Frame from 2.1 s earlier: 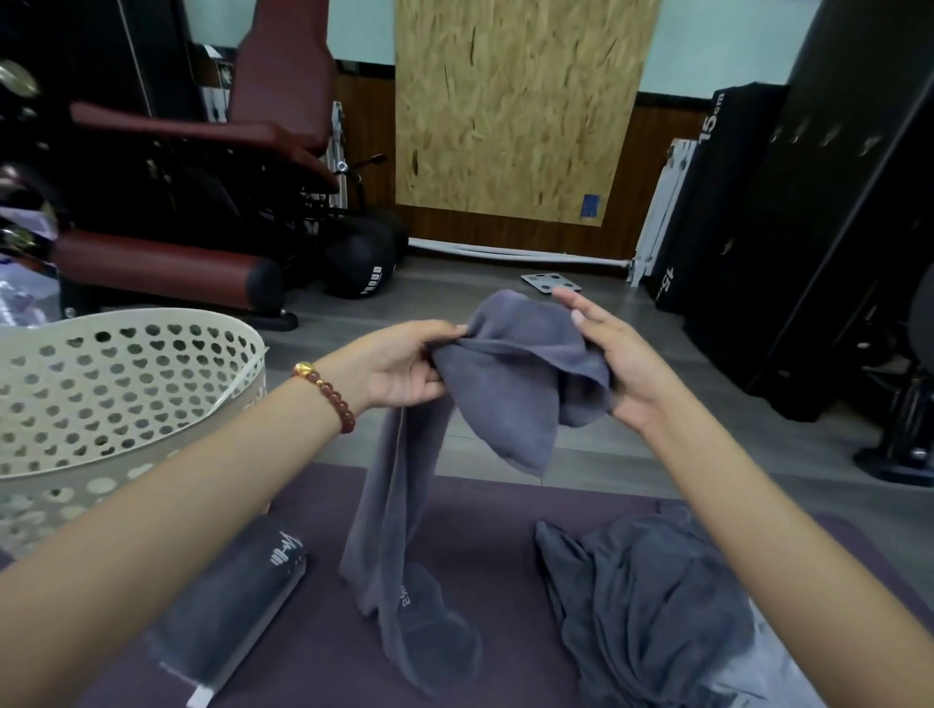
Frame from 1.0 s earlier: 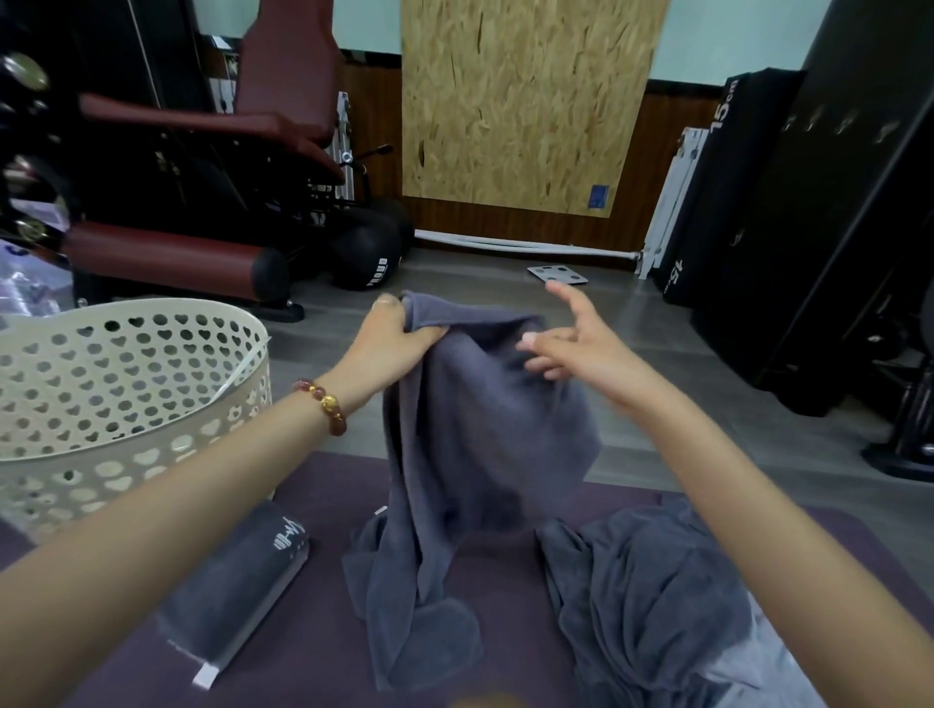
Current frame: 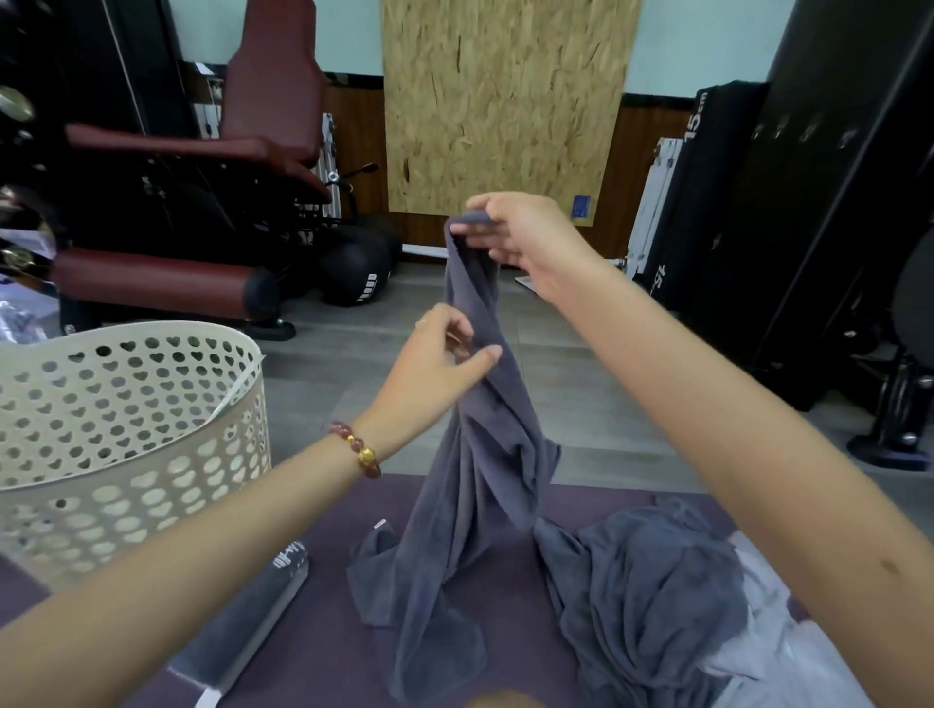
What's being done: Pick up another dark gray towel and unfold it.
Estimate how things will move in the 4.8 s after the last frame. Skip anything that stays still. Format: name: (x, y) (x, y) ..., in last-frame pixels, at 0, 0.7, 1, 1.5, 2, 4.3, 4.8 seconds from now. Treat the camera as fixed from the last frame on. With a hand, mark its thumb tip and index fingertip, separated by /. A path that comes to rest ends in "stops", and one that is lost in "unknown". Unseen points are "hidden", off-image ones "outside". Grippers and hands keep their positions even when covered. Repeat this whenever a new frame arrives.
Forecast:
dark gray towel: (470, 474) (472, 378) (490, 374) (491, 387) (462, 261) (492, 267) (472, 449)
left hand: (493, 350)/(471, 338) (393, 323)/(407, 320) (420, 321)/(401, 271) (355, 282)/(370, 266) outside unknown
right hand: (491, 209)/(462, 202) (563, 98)/(560, 70) (639, 124)/(627, 118) (710, 142)/(690, 144) (743, 15)/(716, 28) (640, 152)/(624, 153) unknown

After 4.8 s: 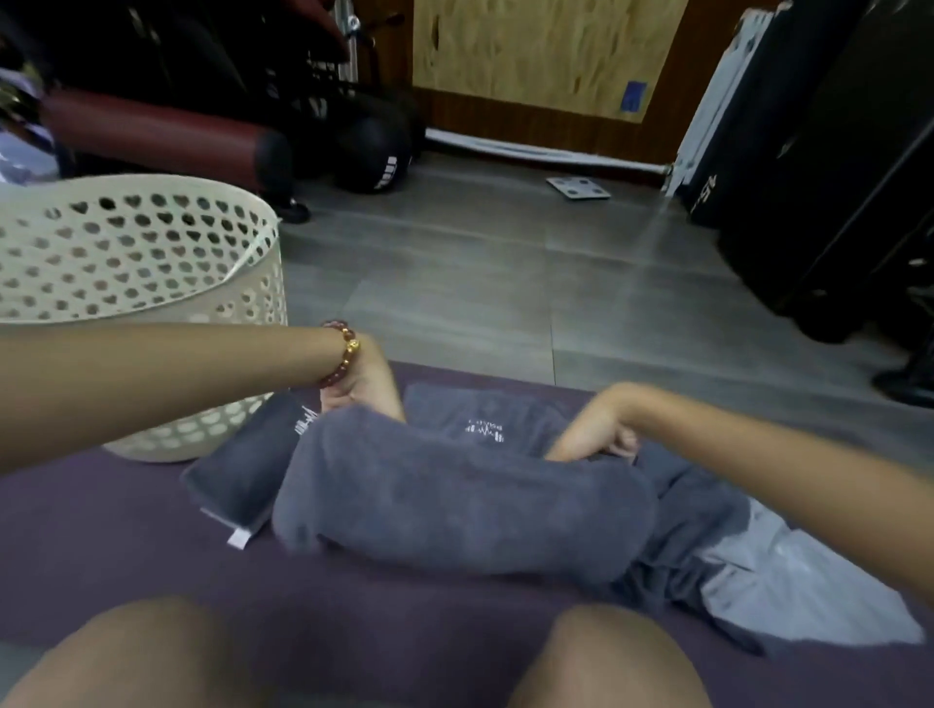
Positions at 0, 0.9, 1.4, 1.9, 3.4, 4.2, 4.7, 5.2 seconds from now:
dark gray towel: (506, 333) (455, 542) (457, 530) (458, 528) (458, 502) (487, 158) (473, 320) (468, 342)

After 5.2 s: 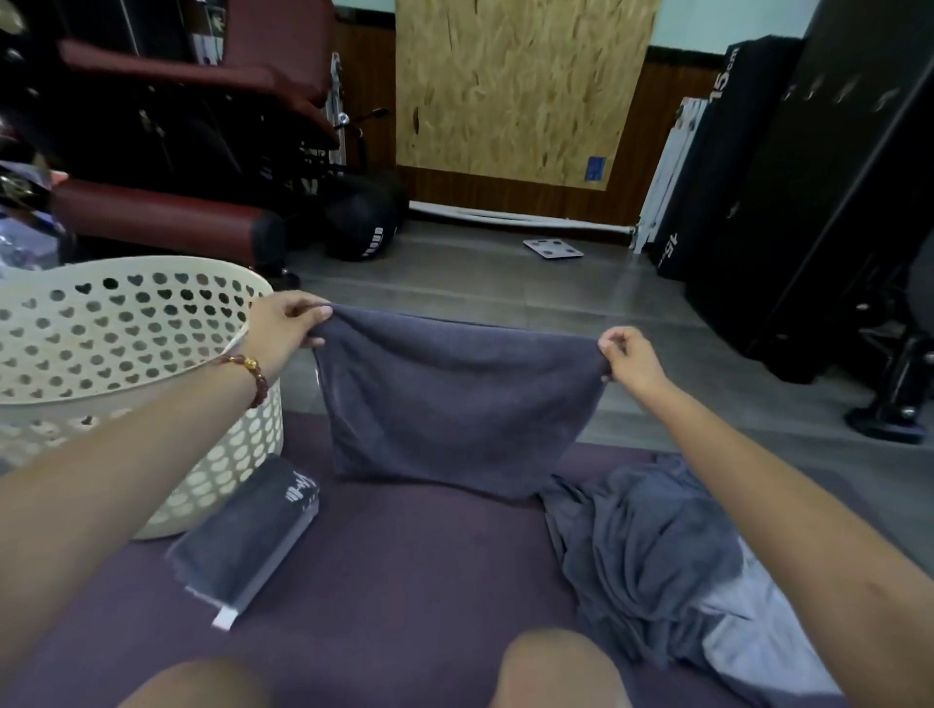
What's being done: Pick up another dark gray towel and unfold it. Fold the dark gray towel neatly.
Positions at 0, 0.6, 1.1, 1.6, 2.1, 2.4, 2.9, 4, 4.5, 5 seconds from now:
dark gray towel: (455, 401) (454, 527) (441, 535) (436, 549) stops
left hand: (322, 310)/(329, 309) (376, 355)/(366, 409) (365, 436)/(361, 421) (369, 445)/(359, 430) (381, 455)/(366, 435) (393, 551)/(389, 528) (326, 641)/(315, 593) (319, 663)/(321, 654) (307, 635)/(291, 665) (347, 640)/(340, 605)
right hand: (602, 346)/(596, 346) (556, 382)/(569, 449) (525, 432)/(532, 434) (510, 448)/(518, 437) (502, 463)/(525, 448) (465, 552)/(465, 526) (547, 643)/(555, 628) (521, 624)/(520, 618) (563, 621)/(580, 656) (520, 618)/(522, 584)

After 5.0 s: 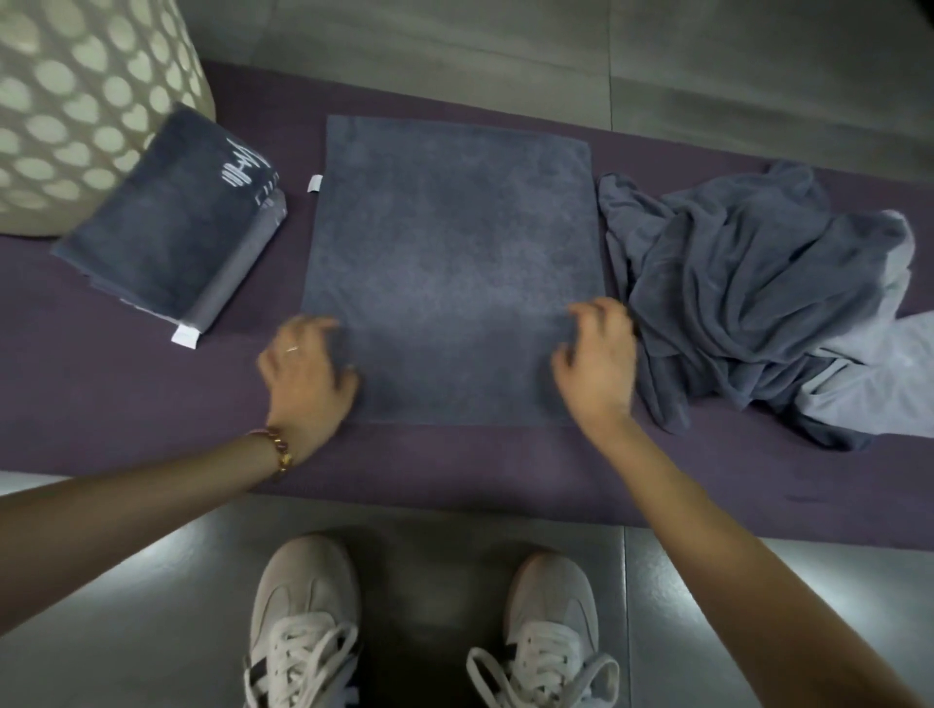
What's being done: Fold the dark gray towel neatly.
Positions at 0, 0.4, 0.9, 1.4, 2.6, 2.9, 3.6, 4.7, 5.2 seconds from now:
dark gray towel: (455, 274) (455, 274) (455, 274) (455, 274) (455, 274) (455, 274) (461, 280) (456, 280) (454, 309)
left hand: (346, 366)/(332, 327) (354, 408)/(366, 361) (383, 320)/(380, 276) (422, 205)/(418, 171) (355, 365)/(357, 319) (342, 409)/(346, 361) (300, 395)/(354, 370) (275, 399)/(335, 359) unknown
right hand: (570, 353)/(577, 315) (559, 408)/(569, 364) (472, 353)/(466, 312) (425, 214)/(429, 163) (579, 353)/(588, 318) (594, 390)/(606, 353) (600, 414)/(591, 407) (620, 406)/(581, 393) unknown

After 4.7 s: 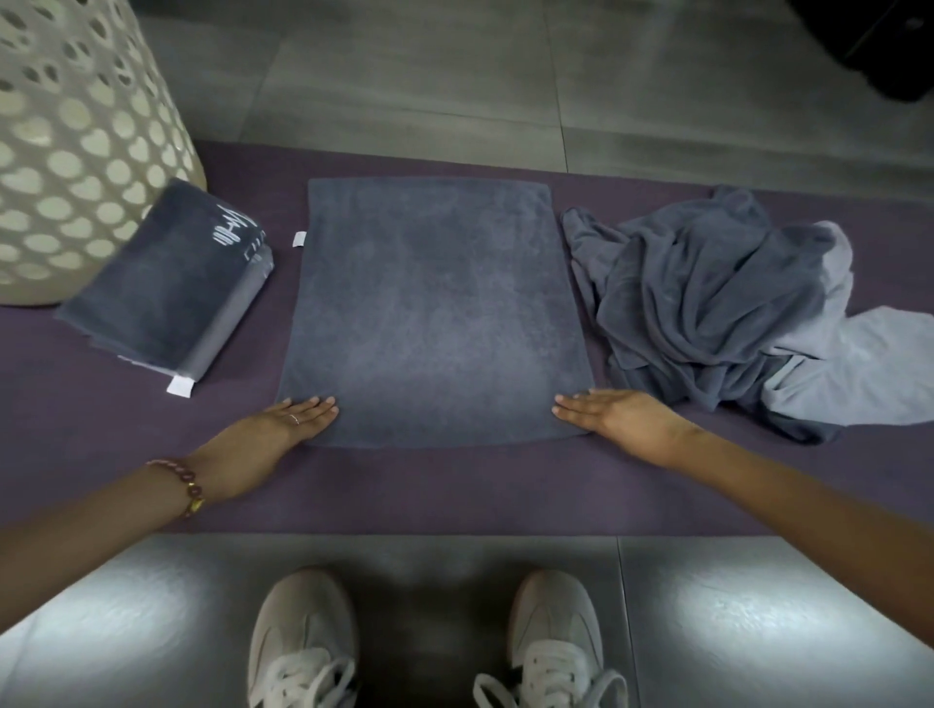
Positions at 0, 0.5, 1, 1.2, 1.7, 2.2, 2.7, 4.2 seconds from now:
dark gray towel: (433, 312) (433, 338) (431, 367) (430, 360) (435, 337) stops

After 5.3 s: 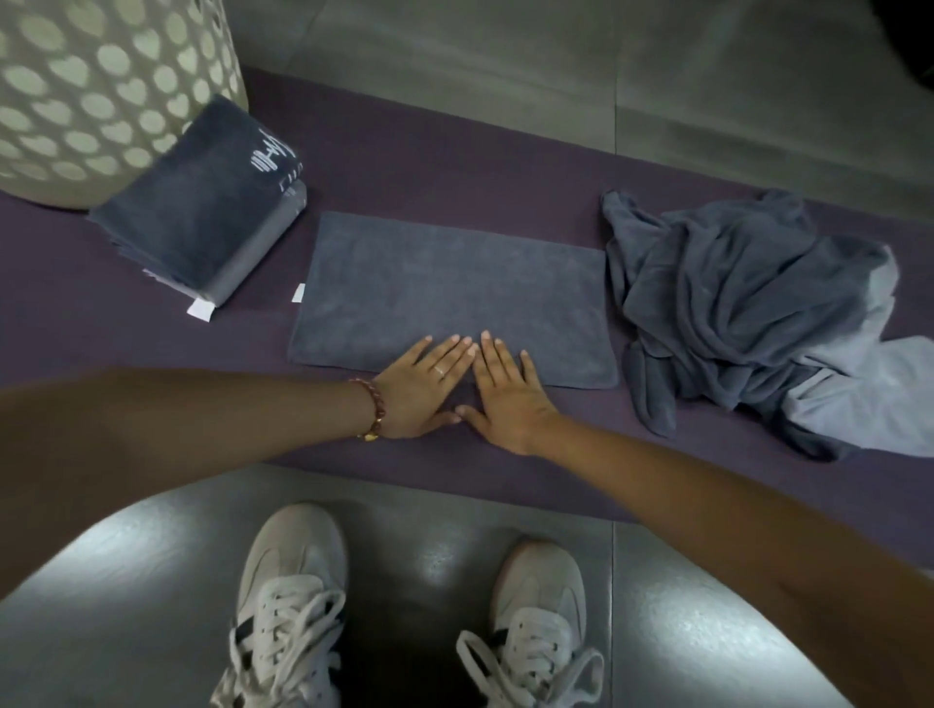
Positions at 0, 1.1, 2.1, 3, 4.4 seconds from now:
dark gray towel: (455, 299) (455, 299) (455, 299) (422, 286) (398, 313)
left hand: (452, 412)/(451, 355) (350, 330)/(348, 283) (340, 341)/(352, 306) (369, 275)/(384, 288) (328, 284)/(312, 282)
right hand: (462, 404)/(479, 344) (557, 336)/(600, 302) (563, 381)/(558, 343) (439, 277)/(453, 216) (352, 228)/(353, 217)

